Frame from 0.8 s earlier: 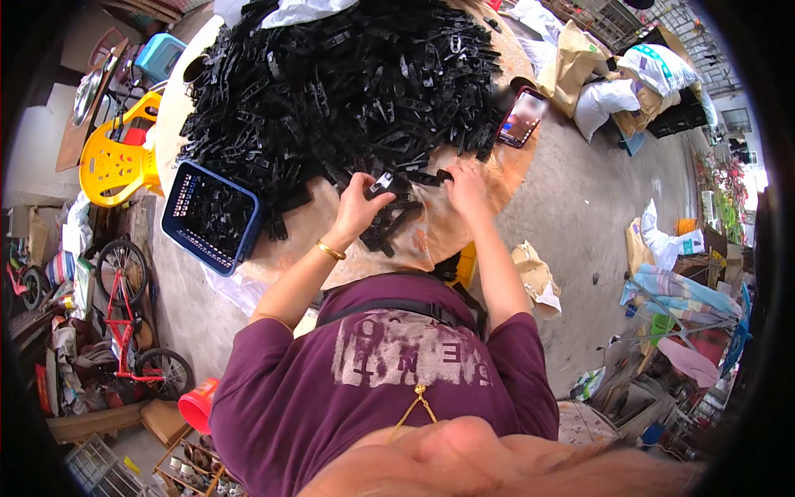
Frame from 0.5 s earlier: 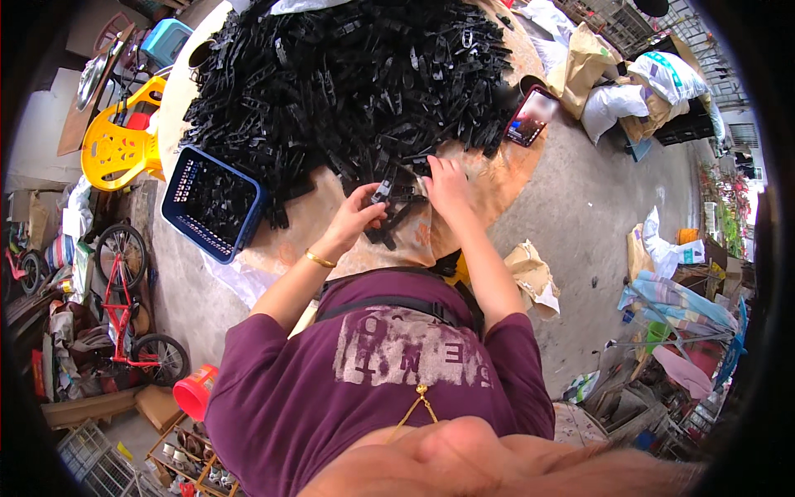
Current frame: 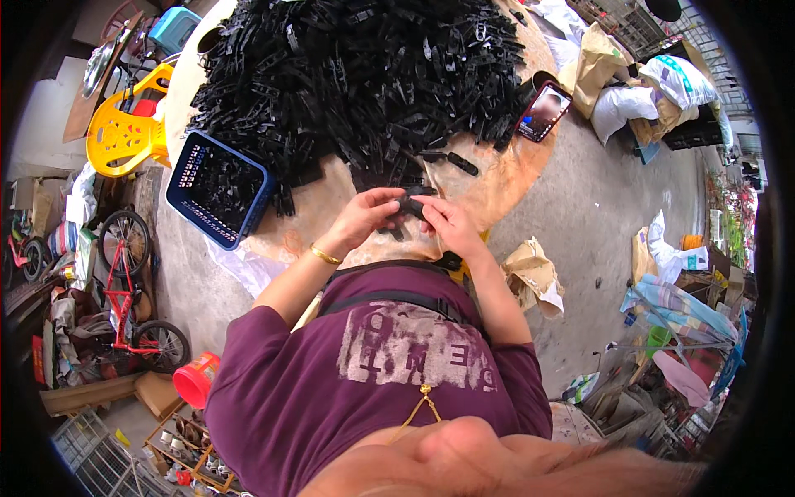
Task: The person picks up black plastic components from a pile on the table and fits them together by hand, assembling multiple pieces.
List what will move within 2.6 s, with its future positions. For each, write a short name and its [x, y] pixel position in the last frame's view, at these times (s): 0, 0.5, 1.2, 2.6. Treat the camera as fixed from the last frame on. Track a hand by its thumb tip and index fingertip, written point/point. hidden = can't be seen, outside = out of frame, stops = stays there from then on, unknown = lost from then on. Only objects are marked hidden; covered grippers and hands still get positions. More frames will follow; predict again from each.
black plastic clip piece with metal spring: [401, 203] [399, 218] [414, 235] [391, 200]
black plastic clip half: [415, 207] [410, 226] [426, 239] [412, 214]
left hand: [394, 203]/[401, 190] [393, 223]/[404, 207] [416, 243]/[422, 225] [385, 203]/[400, 191]
right hand: [427, 206]/[416, 198] [419, 220]/[415, 213] [424, 252]/[427, 233] [427, 205]/[415, 186]

